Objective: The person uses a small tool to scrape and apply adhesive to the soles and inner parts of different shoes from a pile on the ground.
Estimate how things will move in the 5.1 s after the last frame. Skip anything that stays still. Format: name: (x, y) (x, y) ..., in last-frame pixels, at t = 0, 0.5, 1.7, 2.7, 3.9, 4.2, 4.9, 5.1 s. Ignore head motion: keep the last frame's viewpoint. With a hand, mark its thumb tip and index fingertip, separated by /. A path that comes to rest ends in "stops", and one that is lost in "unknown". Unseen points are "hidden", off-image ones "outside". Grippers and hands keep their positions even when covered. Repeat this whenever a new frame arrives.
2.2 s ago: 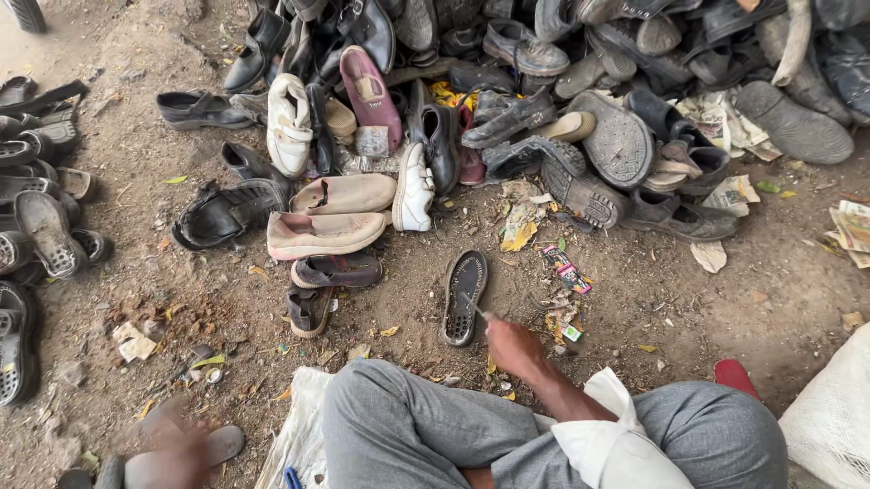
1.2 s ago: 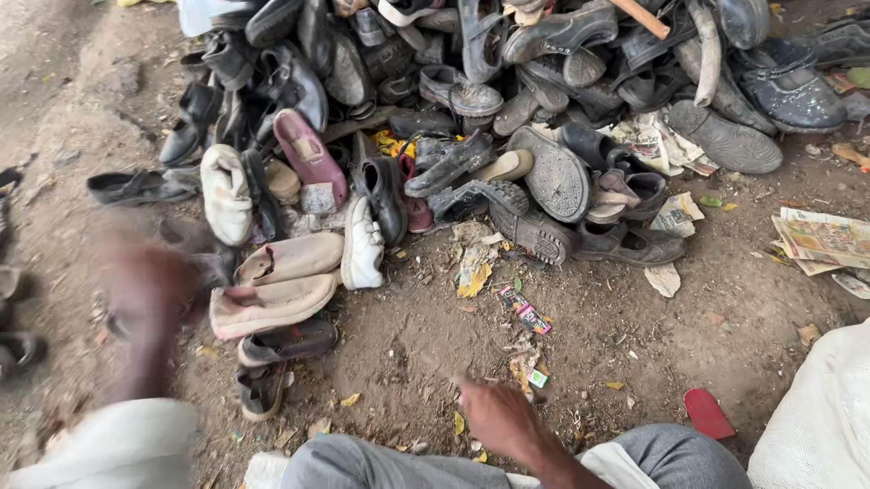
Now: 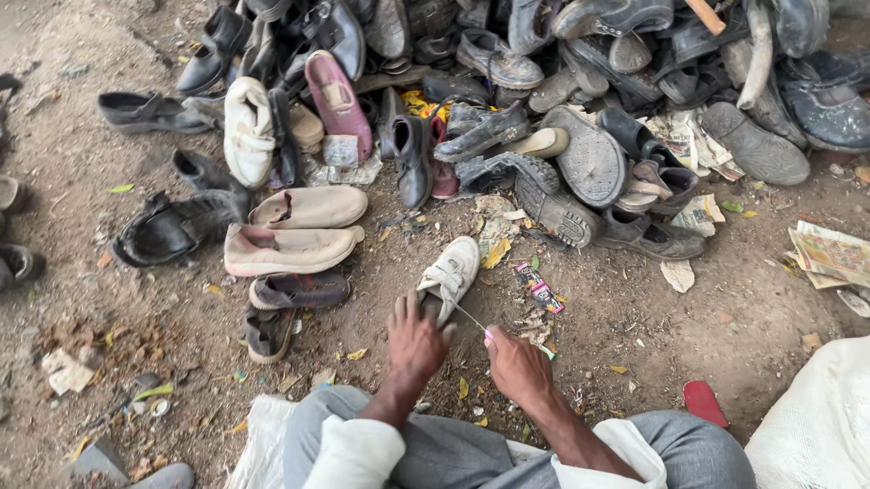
knife with pink handle: (483, 329) (454, 317) (469, 339) (466, 345) (455, 358) (460, 352) (489, 332) (483, 360)
white velcro sneaker: (447, 278) (454, 280) (469, 285) (473, 297) (480, 289) (470, 289) (487, 275) (483, 279)
left hand: (446, 325)/(428, 306) (439, 320)/(435, 326) (437, 314)/(439, 319) (442, 319)/(439, 325) (442, 310)/(445, 303) (453, 321)/(452, 322) (486, 316)/(487, 315) (483, 314)/(483, 309)
right hand: (492, 341)/(494, 335) (471, 333)/(473, 323) (483, 359)/(482, 361) (465, 354)/(464, 356) (452, 359)/(446, 378) (460, 353)/(455, 370) (485, 336)/(480, 357) (478, 369)/(474, 383)

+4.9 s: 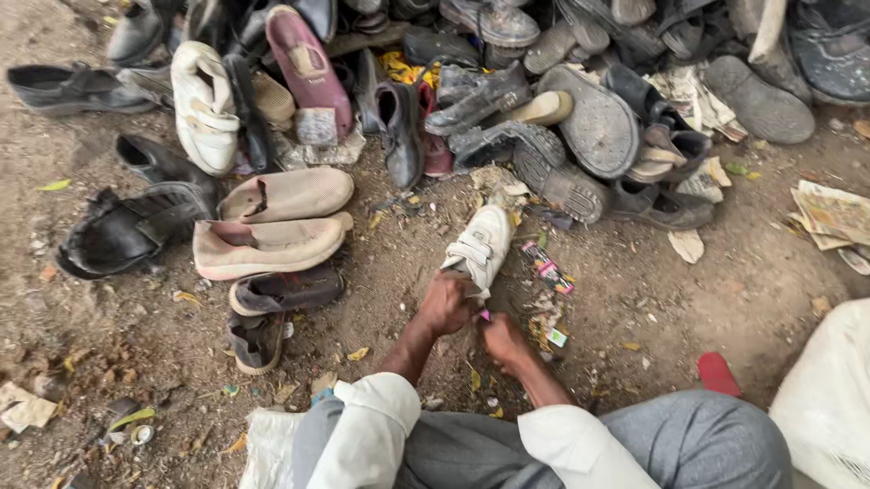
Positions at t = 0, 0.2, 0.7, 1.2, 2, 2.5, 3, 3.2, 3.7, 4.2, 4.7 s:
knife with pink handle: (484, 314) (481, 345) (478, 344) (470, 364) (493, 314) (493, 320) (480, 323) (486, 309) (480, 303) (484, 324) (479, 333)
white velcro sneaker: (477, 255) (473, 259) (469, 257) (467, 262) (434, 280) (440, 271) (434, 276) (430, 295) (440, 305) stops
left hand: (480, 298)/(480, 297) (477, 296)/(475, 291) (473, 297)/(477, 299) (485, 306)/(482, 308) (493, 304)/(474, 306) (495, 289)/(486, 286) (493, 281)/(480, 279) (482, 277)/(476, 285) (464, 269)/(457, 275) (468, 267)/(455, 284) (467, 268)/(455, 285)
right hand: (481, 318)/(477, 340) (478, 354)/(474, 368) (474, 349)/(474, 370) (468, 359)/(467, 362) (494, 322)/(488, 329) (490, 330)/(482, 332) (474, 318)/(477, 325) (484, 308)/(477, 296) (474, 304)/(474, 311) (480, 334)/(481, 343) (474, 342)/(475, 354)

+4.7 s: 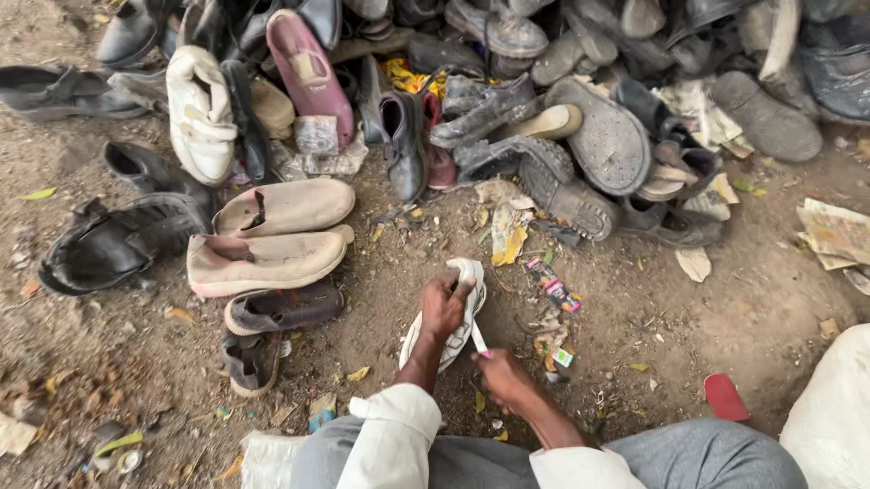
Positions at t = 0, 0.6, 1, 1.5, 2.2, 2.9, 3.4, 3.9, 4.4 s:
knife with pink handle: (483, 348) (475, 353) (464, 340) (462, 357) (459, 367) (454, 406) (454, 385) (471, 348) (469, 387)
white velcro sneaker: (446, 315) (442, 316) (438, 303) (439, 302) (433, 307) (430, 306) (429, 304) (415, 316) (415, 310)
left hand: (473, 281)/(460, 297) (480, 289)/(460, 280) (466, 306)/(444, 286) (458, 299)/(440, 283) (450, 295)/(435, 291) (443, 281)/(431, 294) (441, 276)/(415, 288) (465, 310)/(441, 271) (466, 307)/(443, 310)
right hand: (478, 357)/(478, 369) (472, 359)/(473, 366) (461, 344)/(460, 347) (462, 372)/(464, 384) (450, 370)/(453, 389) (460, 408)/(451, 421) (454, 392)/(448, 416) (464, 358)/(471, 370) (463, 383)/(463, 390)

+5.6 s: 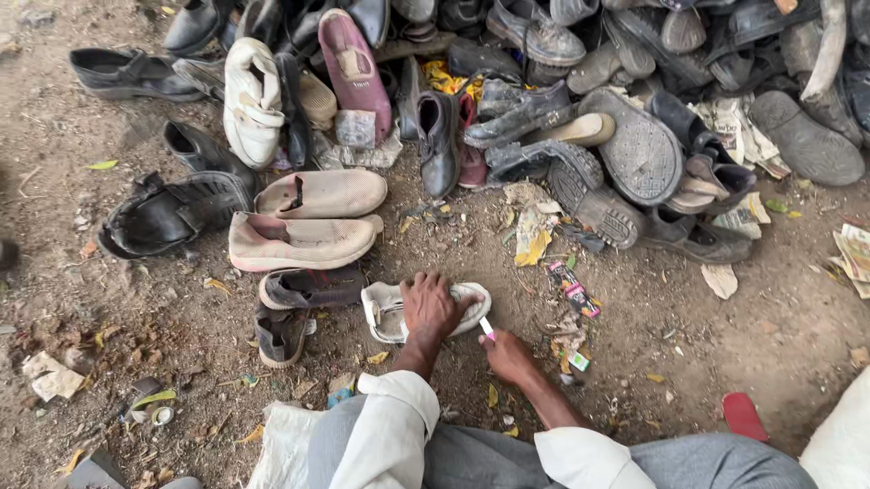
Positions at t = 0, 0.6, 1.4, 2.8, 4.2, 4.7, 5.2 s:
knife with pink handle: (488, 331) (470, 348) (492, 323) (494, 385) (489, 395) (519, 396) (486, 364)
white velcro sneaker: (426, 310) (423, 308) (458, 340) (459, 333) (461, 327) (464, 327) (447, 333)
left hand: (482, 299)/(449, 285) (477, 292)/(442, 285) (482, 299)/(461, 268) (475, 290)/(458, 268) (469, 285)/(451, 266) (463, 276)/(443, 256) (417, 299)/(402, 271)
right hand: (483, 340)/(490, 350) (463, 356)/(463, 372) (487, 327)/(495, 333) (487, 393)/(496, 414) (486, 402)/(497, 426) (530, 412)/(526, 421) (492, 378)/(490, 384)

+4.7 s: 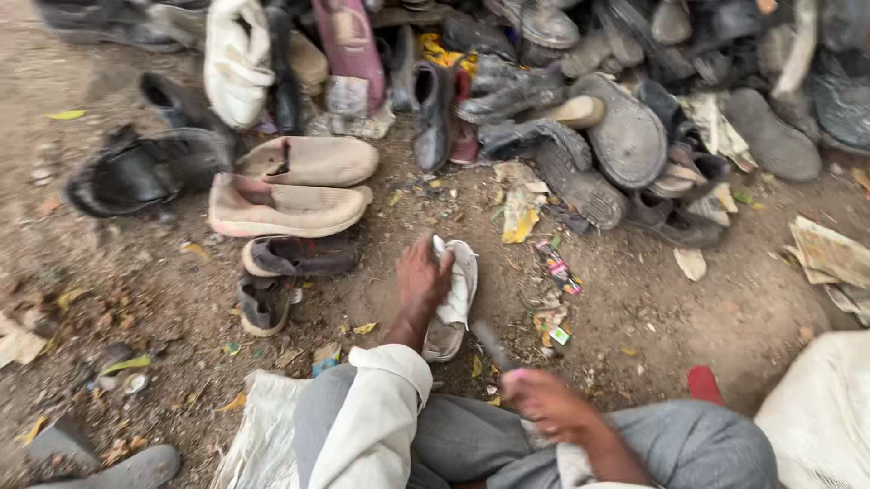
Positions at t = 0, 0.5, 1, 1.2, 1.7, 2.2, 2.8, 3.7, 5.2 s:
knife with pink handle: (503, 367) (471, 337) (456, 347) (452, 351) (455, 369) (455, 372) (462, 389) (477, 353) (461, 338)
white velcro sneaker: (450, 300) (442, 316) (456, 313) (456, 305) (456, 306) (458, 307) (460, 306) stops
white sneaker upper piece: hidden hidden hidden hidden hidden hidden (382, 315) (365, 332) outside
left hand: (451, 249)/(431, 230) (405, 271)/(390, 242) (470, 276)/(438, 247) (473, 279)/(443, 253) (472, 275)/(436, 267) (474, 272)/(441, 268) (471, 280)/(447, 270) (464, 312)/(447, 286) (195, 351)/(171, 335)
right hand: (513, 381)/(509, 390) (476, 350)/(473, 356) (456, 349)/(454, 364) (451, 353)/(453, 373) (455, 374)/(458, 377) (454, 381)/(456, 385) (465, 400)/(470, 403) (476, 354)/(466, 365) (464, 354)/(466, 360)

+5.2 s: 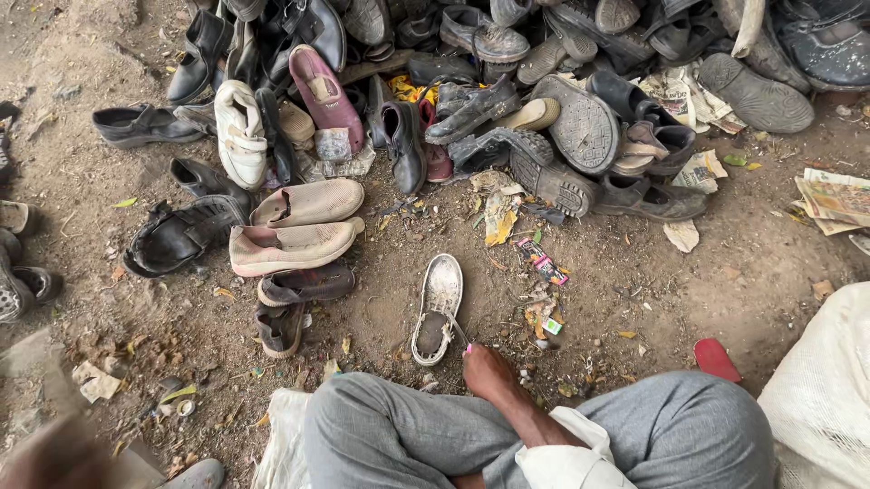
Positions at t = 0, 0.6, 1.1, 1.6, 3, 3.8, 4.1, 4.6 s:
knife with pink handle: (465, 344) (500, 312) (536, 306) (501, 317) (493, 307) (476, 299) (489, 313) (497, 323)
white velcro sneaker: (436, 310) (436, 310) (430, 278) hidden hidden hidden hidden hidden
black lace-up shoe: (405, 147) (405, 147) (405, 147) (405, 147) (456, 282) (473, 268) stops
left hand: (217, 370)/(197, 358) (421, 345)/(395, 321) (435, 319)/(424, 299) (321, 186)/(288, 174) (454, 312)/(447, 304) (463, 300)/(460, 301) (461, 296)/(461, 302) (465, 295)/(466, 297)
right hand: (469, 359)/(473, 365) (495, 328)/(502, 335) (538, 316)/(539, 313) (507, 325)/(508, 320) (504, 319)/(509, 323) (493, 318)/(494, 311) (503, 326)/(507, 327) (505, 336)/(512, 339)

